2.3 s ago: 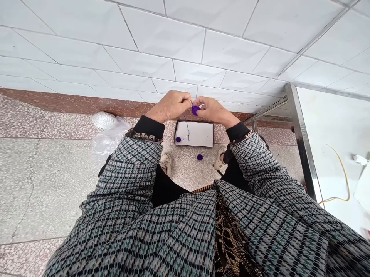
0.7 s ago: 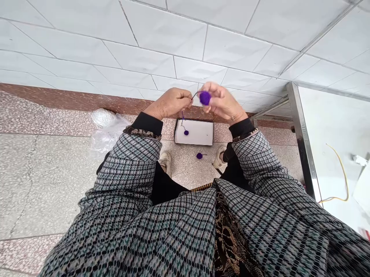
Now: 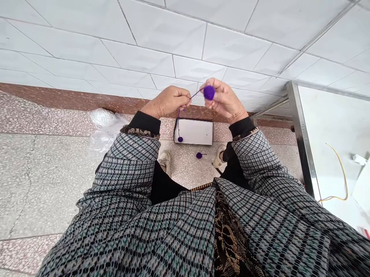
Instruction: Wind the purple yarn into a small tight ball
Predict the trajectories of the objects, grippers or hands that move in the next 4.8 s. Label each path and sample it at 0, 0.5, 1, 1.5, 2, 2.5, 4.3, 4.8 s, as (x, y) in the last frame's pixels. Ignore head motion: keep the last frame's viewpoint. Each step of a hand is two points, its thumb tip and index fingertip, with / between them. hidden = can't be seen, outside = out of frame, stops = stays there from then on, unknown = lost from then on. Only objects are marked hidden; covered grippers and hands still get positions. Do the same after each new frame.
purple yarn ball: (209, 92) (196, 115) (213, 80) (227, 77) (271, 61) (206, 90) (223, 83) (241, 67)
left hand: (187, 104)/(186, 109) (193, 108)/(188, 113) (197, 114)/(193, 117) (196, 100)/(198, 97) (190, 106)/(188, 112) (204, 96)/(207, 91) (170, 86)/(175, 77) (188, 105)/(184, 112)
right hand: (203, 95)/(208, 87) (197, 118)/(195, 111) (209, 72)/(210, 78) (213, 74)/(216, 78) (266, 69)/(267, 56) (197, 89)/(205, 85) (216, 77)/(223, 76) (248, 42)/(239, 64)

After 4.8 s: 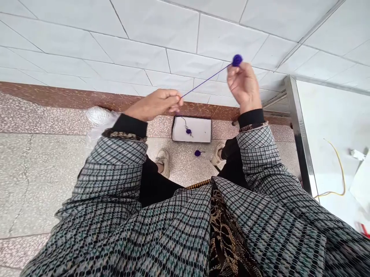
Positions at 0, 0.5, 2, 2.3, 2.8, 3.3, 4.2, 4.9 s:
purple yarn ball: (237, 60) (287, 60) (196, 89) (201, 85) (200, 92) (198, 97) (202, 83) (204, 80)
left hand: (183, 101)/(180, 107) (127, 102)/(121, 103) (189, 107)/(188, 112) (186, 103)/(185, 108) (185, 102)/(183, 106) (185, 99)/(184, 105) (193, 112)/(190, 116) (187, 104)/(187, 108)
right hand: (244, 32)/(235, 58) (262, 60)/(271, 62) (192, 94)/(196, 88) (192, 90)/(198, 83) (191, 96)/(198, 89) (192, 101)/(198, 92) (193, 85)/(204, 82) (191, 78)/(201, 79)

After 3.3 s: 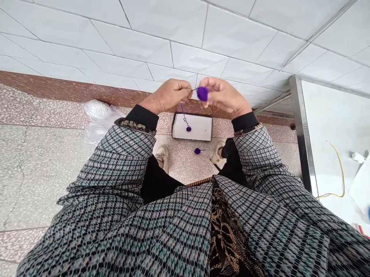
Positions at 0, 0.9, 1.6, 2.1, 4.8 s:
purple yarn ball: (202, 93) (207, 79) (209, 76) (205, 114) (248, 66)
left hand: (188, 96)/(187, 101) (196, 109)/(193, 113) (190, 101)/(190, 105) (193, 107)/(185, 111) (167, 96)/(165, 95)
right hand: (196, 97)/(202, 88) (198, 81)/(209, 78) (196, 73)/(205, 75) (202, 122)/(204, 110) (244, 65)/(251, 63)

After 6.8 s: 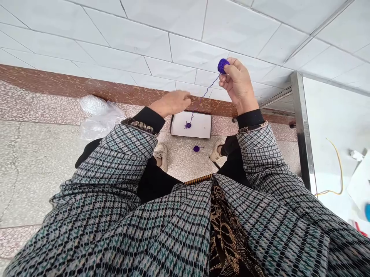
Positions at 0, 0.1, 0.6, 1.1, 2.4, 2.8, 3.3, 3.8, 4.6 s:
purple yarn ball: (223, 66) (216, 72) (209, 74) (214, 67) (206, 79) (226, 66) (200, 104) (204, 94) (281, 41)
right hand: (217, 67)/(226, 65) (212, 72)/(219, 68) (205, 75)/(209, 73) (200, 70)/(210, 70) (202, 79)/(211, 75) (206, 69)/(216, 65) (197, 109)/(200, 100) (203, 97)/(205, 88) (276, 45)/(280, 47)

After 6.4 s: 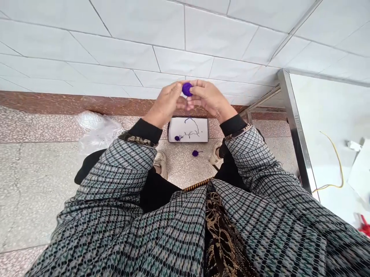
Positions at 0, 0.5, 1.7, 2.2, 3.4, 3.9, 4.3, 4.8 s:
purple yarn ball: (187, 89) (194, 98) (209, 98) (207, 86) (208, 89) (224, 64) (289, 44) (200, 86)
left hand: (185, 80)/(190, 84) (187, 106)/(185, 112) (184, 100)/(180, 103) (181, 107)/(187, 102) (182, 107)/(187, 97) (195, 104)/(195, 109) unknown
right hand: (177, 86)/(188, 87) (193, 101)/(194, 94) (206, 100)/(200, 92) (198, 85)/(200, 80) (204, 87)/(206, 85) (217, 57)/(221, 63) (279, 49)/(294, 41) (195, 85)/(198, 81)

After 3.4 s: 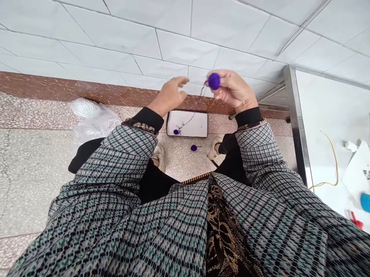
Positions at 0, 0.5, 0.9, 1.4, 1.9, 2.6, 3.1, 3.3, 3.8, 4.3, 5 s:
purple yarn ball: (214, 81) (232, 55) (300, 38) (205, 77) (200, 91) (208, 69) (216, 64) (207, 76) (274, 49) (343, 51) (203, 81)
left hand: (185, 99)/(190, 89) (199, 96)/(199, 101) unknown
right hand: (210, 78)/(212, 76) (225, 47)/(228, 55) (289, 44)/(306, 35) (200, 76)/(203, 72) (195, 93)/(197, 84) (202, 75)/(209, 68) (207, 63)/(216, 60) (197, 79)/(209, 73) (216, 68)/(229, 65) (264, 74)/(265, 77) (194, 71)/(207, 75)

